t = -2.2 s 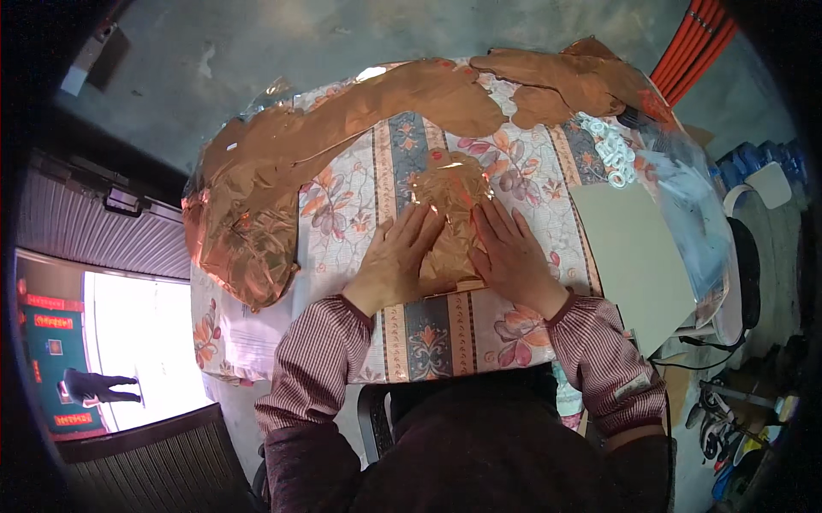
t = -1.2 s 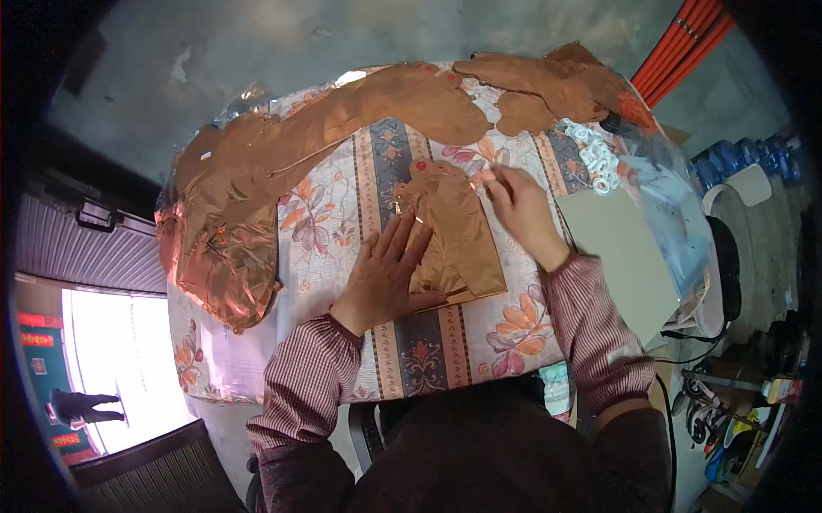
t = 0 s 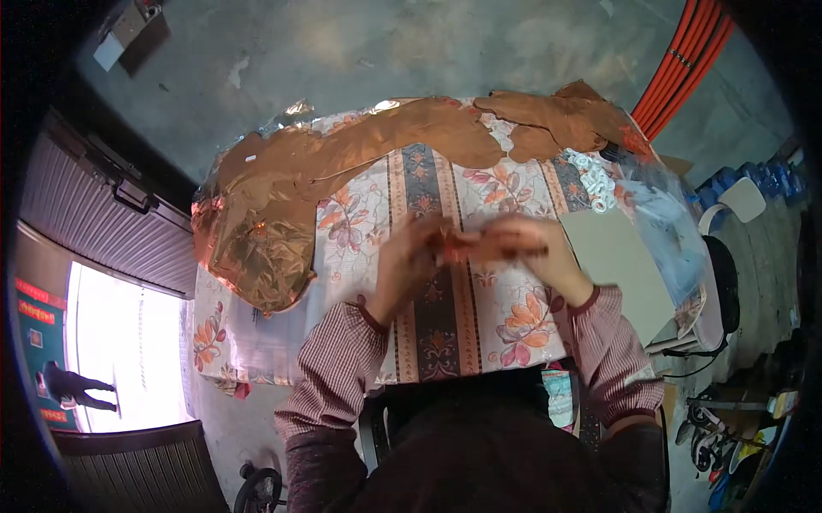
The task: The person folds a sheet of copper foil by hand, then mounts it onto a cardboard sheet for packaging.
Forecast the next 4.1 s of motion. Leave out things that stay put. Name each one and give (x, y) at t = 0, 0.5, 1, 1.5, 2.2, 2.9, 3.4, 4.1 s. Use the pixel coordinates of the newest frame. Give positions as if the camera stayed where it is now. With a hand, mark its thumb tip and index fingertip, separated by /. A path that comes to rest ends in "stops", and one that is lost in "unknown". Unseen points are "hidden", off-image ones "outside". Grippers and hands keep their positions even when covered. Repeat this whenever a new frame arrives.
folded copper foil sheet: (473, 245) (472, 313) (471, 317) (470, 318) (471, 317) (472, 292) stops
left hand: (442, 246)/(442, 226) (436, 330)/(435, 282) (420, 340)/(437, 304) (424, 341)/(445, 314) (432, 345)/(449, 325) (437, 342)/(445, 328) (443, 314)/(439, 314) (446, 319)/(440, 316)
right hand: (495, 246)/(493, 230) (503, 335)/(483, 323) (500, 335)/(482, 325) (498, 338)/(482, 325) (497, 336)/(483, 325) (511, 330)/(509, 314) (508, 296)/(515, 274) (508, 312)/(510, 296)

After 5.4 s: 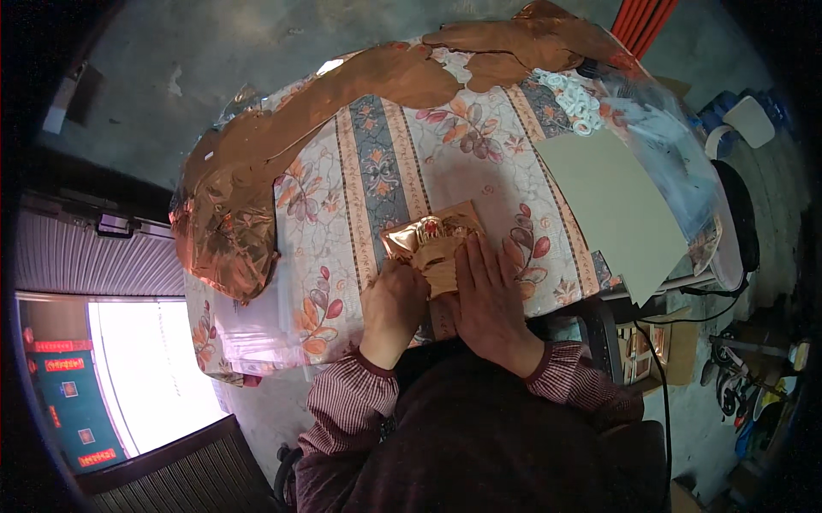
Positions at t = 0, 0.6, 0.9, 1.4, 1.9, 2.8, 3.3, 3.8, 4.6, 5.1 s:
folded copper foil sheet: (435, 249) (436, 250) (435, 249) (432, 248) (434, 245) (435, 293) (428, 294) (412, 284) (429, 289) (459, 311)
left hand: (418, 277)/(410, 282) (411, 281)/(399, 278) (444, 311)/(421, 274) (443, 323)/(426, 274) (428, 309)/(435, 267) (412, 322)/(414, 309) (381, 316)/(392, 271) (406, 300)/(408, 272) (426, 304)/(430, 277) (456, 312)/(454, 289)
right hand: (448, 296)/(465, 249) (444, 301)/(447, 254) (445, 304)/(447, 254) (447, 300)/(445, 254) (472, 278)/(457, 248) (477, 303)/(470, 293) (470, 279)/(475, 289) (467, 283)/(465, 288) (479, 279)/(477, 271) (470, 256)/(473, 248)

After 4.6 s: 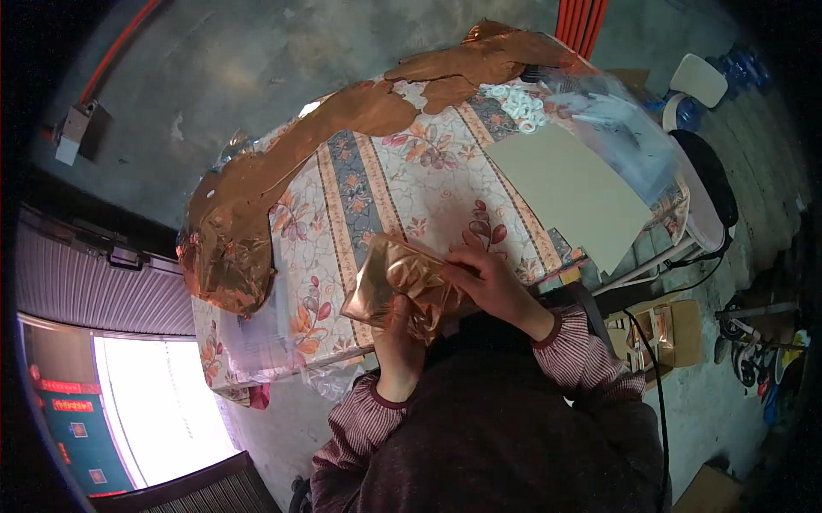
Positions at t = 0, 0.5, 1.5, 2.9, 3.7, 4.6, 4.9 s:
folded copper foil sheet: (403, 285) (432, 301) (398, 278) (391, 280) (383, 272) stops
grey cardboard sheet: (566, 190) (566, 190) (572, 191) (538, 202) (427, 237) (405, 259) (405, 259)
small white ribbon coil: hidden hidden hidden hidden hidden (531, 120) (481, 150)
left hand: (401, 298)/(405, 276) (431, 304)/(427, 284) (389, 284)/(391, 264) (377, 283)/(373, 266) (371, 278)/(372, 267) (377, 278)/(374, 258) (374, 280)/(373, 271)
right hand: (445, 270)/(444, 264) (433, 250)/(437, 244) (543, 225)/(544, 210) (582, 204)/(593, 196) (478, 251)/(477, 238) (528, 130)/(531, 127) (490, 154)/(491, 156)

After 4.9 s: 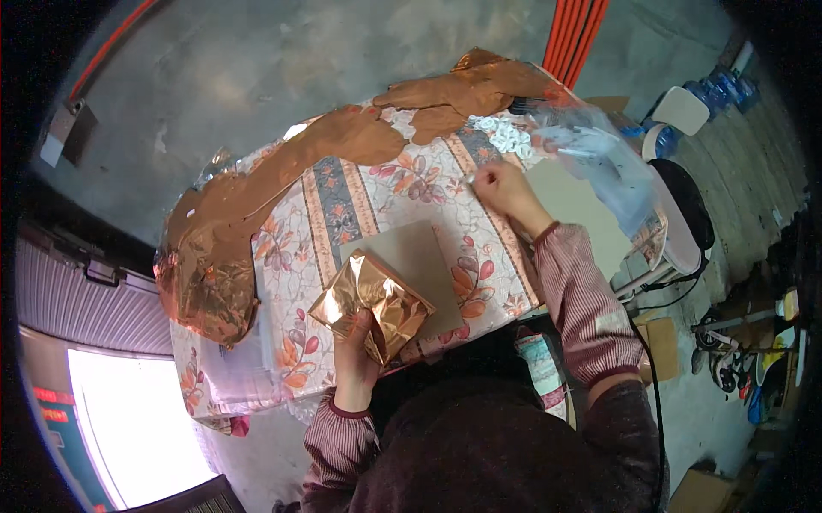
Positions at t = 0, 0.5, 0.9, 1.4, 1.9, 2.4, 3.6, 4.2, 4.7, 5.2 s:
folded copper foil sheet: (372, 303) (349, 318) (349, 317) (348, 317) (349, 317) (348, 317) (399, 293) (390, 290) stops
small white ribbon coil: (470, 181) (412, 273) (411, 271) (394, 287) (397, 288) (401, 289) hidden hidden hidden hidden
left hand: (363, 312)/(361, 302) (340, 323)/(340, 322) (338, 322)/(340, 326) (339, 321)/(342, 325) (338, 321)/(342, 322) (339, 320)/(343, 322) (391, 284)/(394, 285) (387, 279)/(392, 279) (384, 311)/(372, 272) (392, 323)/(373, 270)
right hand: (479, 185)/(480, 187) (418, 270)/(417, 263) (420, 275)/(409, 252) (398, 287)/(381, 279) (414, 287)/(412, 275) (410, 281)/(412, 269) (432, 258)/(429, 249) (395, 294)/(395, 259) (399, 301)/(396, 261) (402, 302)/(397, 262)

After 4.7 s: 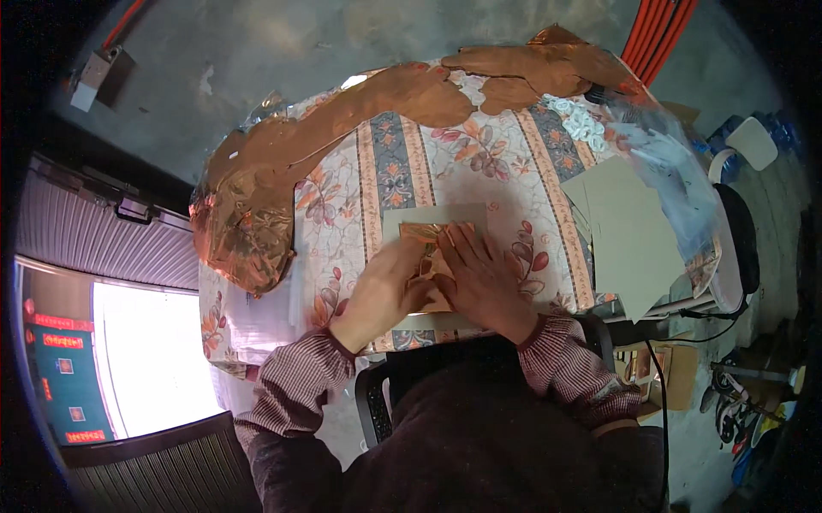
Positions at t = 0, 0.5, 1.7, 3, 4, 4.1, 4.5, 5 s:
folded copper foil sheet: (433, 267) (431, 268) (444, 285) (456, 284) (450, 281) (452, 280) (452, 279) (479, 248)
grey cardboard sheet: (434, 265) (434, 265) (437, 288) (453, 291) (442, 280) (444, 279) (443, 280) (470, 248)
left hand: (423, 286)/(418, 243) (430, 298)/(419, 240) (466, 324)/(431, 253) (477, 319)/(436, 248) (427, 311)/(421, 284) (426, 311)/(422, 287) (424, 309)/(420, 281) (337, 328)/(308, 307)
right hand: (441, 277)/(445, 235) (444, 278)/(446, 236) (450, 299)/(444, 255) (478, 251)/(484, 266) (484, 257)/(475, 260) (489, 257)/(475, 256) (477, 269)/(467, 244) (508, 237)/(504, 251)

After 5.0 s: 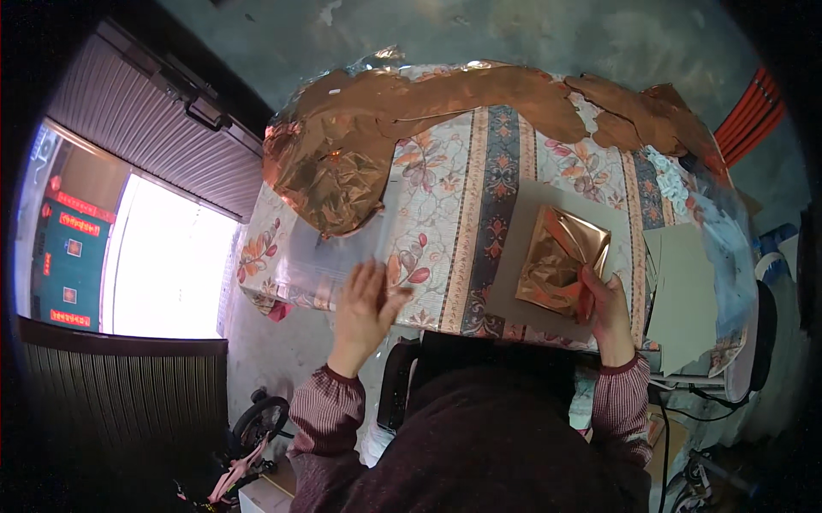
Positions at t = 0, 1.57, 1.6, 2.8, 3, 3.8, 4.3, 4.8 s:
folded copper foil sheet: (561, 263) (567, 329) (568, 331) (560, 319) (561, 320) (554, 322) stops
grey cardboard sheet: (555, 260) (560, 327) (560, 329) (555, 316) (555, 318) (550, 317) stops
clear plastic bag: (331, 260) (449, 352) (450, 352) (457, 353) (456, 355) (447, 352) (446, 354) (440, 349)
left hand: (399, 294)/(375, 264) (441, 338)/(450, 325) (440, 337)/(449, 324) (454, 359)/(467, 343) (447, 365)/(465, 352) (438, 337)/(459, 339) (443, 344)/(462, 345) (448, 351)/(458, 351)
right hand: (590, 262)/(582, 273) (592, 318)/(584, 309) (592, 320)/(584, 312) (583, 318)/(578, 313) (582, 315)/(575, 312) (576, 317)/(571, 321) (574, 324)/(568, 316) (572, 324)/(567, 324)

